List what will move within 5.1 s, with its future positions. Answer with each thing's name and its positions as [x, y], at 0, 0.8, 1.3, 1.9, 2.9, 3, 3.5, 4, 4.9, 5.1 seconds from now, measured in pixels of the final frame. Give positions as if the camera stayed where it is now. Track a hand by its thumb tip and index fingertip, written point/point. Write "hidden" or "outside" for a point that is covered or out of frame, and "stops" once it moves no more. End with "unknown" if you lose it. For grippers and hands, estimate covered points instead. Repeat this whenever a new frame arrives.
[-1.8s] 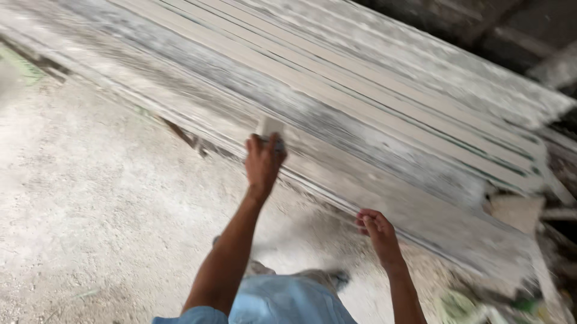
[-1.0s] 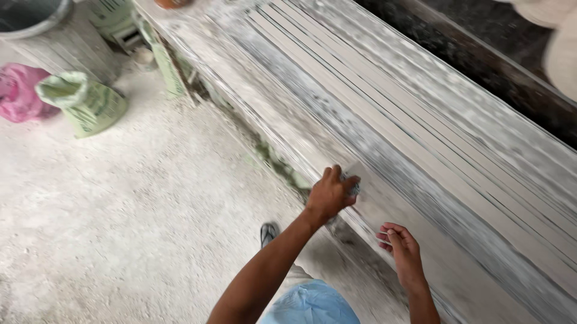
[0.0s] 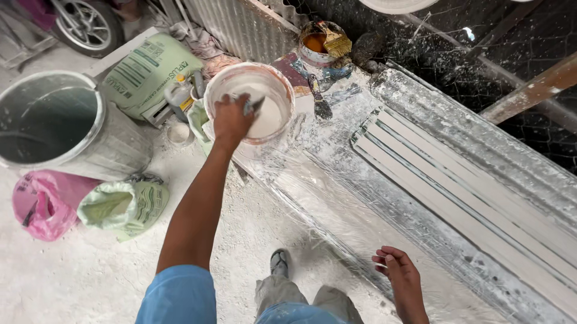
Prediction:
small rectangular plastic scoop: [253, 106] [267, 103] [295, 171] [282, 178] [362, 242] [377, 255] outside outside outside outside
left hand: [253, 111]/[247, 95] [251, 107]/[254, 97] [278, 166]/[281, 159] [271, 175]/[272, 166] [353, 240]/[357, 226] [369, 253]/[373, 238] outside outside outside outside
right hand: [391, 257]/[383, 250] [392, 260]/[386, 253] [386, 273]/[380, 264] [393, 289]/[387, 279] outside outside outside outside outside outside

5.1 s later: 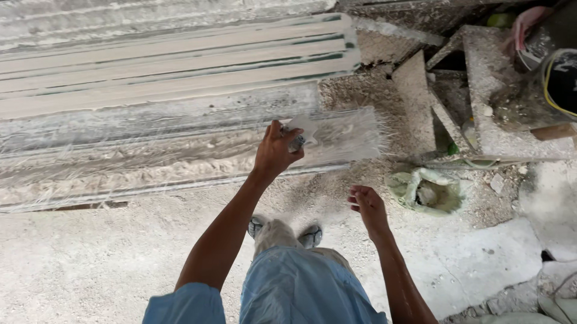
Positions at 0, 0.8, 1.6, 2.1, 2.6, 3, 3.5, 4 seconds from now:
small rectangular plastic scoop: [300, 133] [349, 122] [51, 172] outside outside outside outside outside
left hand: [300, 151]/[299, 131] [355, 137]/[348, 117] [82, 170]/[60, 158] outside outside outside outside outside
right hand: [358, 194]/[353, 189] [351, 182]/[347, 178] [188, 180]/[185, 178] [63, 179]/[62, 177] outside outside outside outside

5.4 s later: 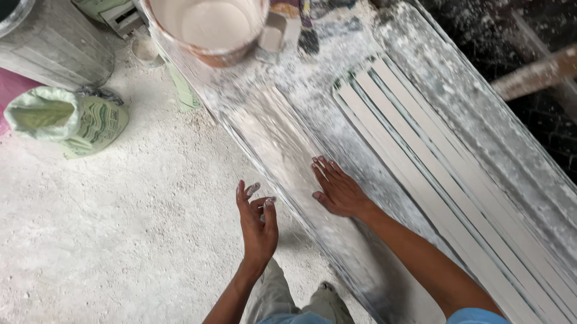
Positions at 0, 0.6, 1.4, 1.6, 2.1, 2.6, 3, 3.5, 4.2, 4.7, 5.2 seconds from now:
left hand: [270, 204]/[243, 182] outside outside outside outside outside outside outside outside outside outside
right hand: [313, 193]/[315, 164] [409, 313]/[404, 278] outside outside outside outside outside outside outside outside outside

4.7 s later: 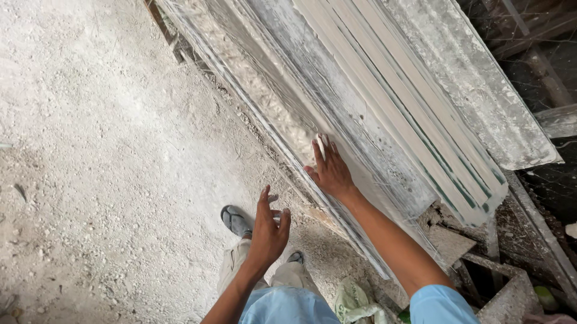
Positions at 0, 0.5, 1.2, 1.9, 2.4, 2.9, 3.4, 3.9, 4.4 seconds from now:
left hand: [288, 210]/[266, 185] [264, 189]/[244, 164] [243, 145]/[221, 122] [188, 64]/[164, 46] outside outside outside outside outside
right hand: [304, 168]/[314, 139] [287, 129]/[297, 103] [248, 96]/[258, 62] [175, 3]/outside outside outside outside outside outside

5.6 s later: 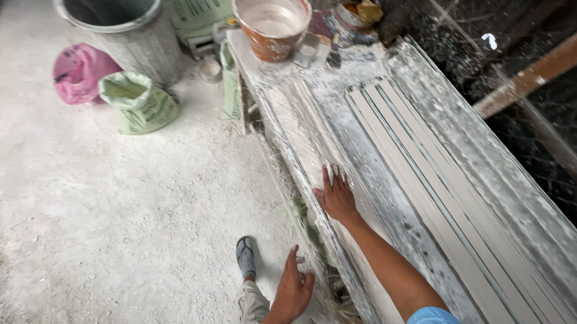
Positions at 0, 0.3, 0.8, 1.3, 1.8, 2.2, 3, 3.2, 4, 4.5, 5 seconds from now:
left hand: [311, 272]/[294, 247] [309, 267]/[292, 243] [318, 254]/[301, 230] [298, 212]/[282, 194] [280, 182]/[266, 166] [278, 182]/[263, 167] [264, 138]/[254, 127] [267, 133]/[258, 120] [283, 109]/[287, 95] [298, 102]/[304, 102] [294, 98]/[307, 101]
right hand: [313, 187]/[325, 162] [317, 180]/[328, 158] [321, 203]/[338, 179] [289, 139]/[302, 116] [287, 117]/[297, 100] [310, 176]/[322, 155] [276, 111]/[291, 94] [278, 109]/[292, 93] [286, 134]/[301, 117] [314, 188]/[332, 173] [336, 217]/[352, 220]

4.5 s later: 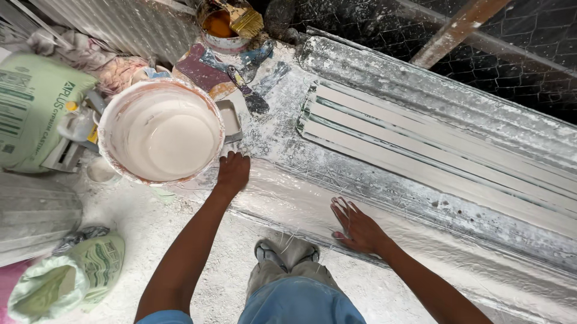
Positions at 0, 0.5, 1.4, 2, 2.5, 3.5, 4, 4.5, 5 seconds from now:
left hand: [245, 166]/[248, 158] [238, 166]/[251, 157] [346, 204]/[375, 209] [404, 232]/[426, 231] [467, 254]/[488, 252] outside outside outside outside
right hand: [333, 233]/[333, 204] [365, 236]/[374, 222] [406, 241]/[421, 243] [411, 253]/[432, 249] [486, 281]/[503, 274] outside outside outside outside

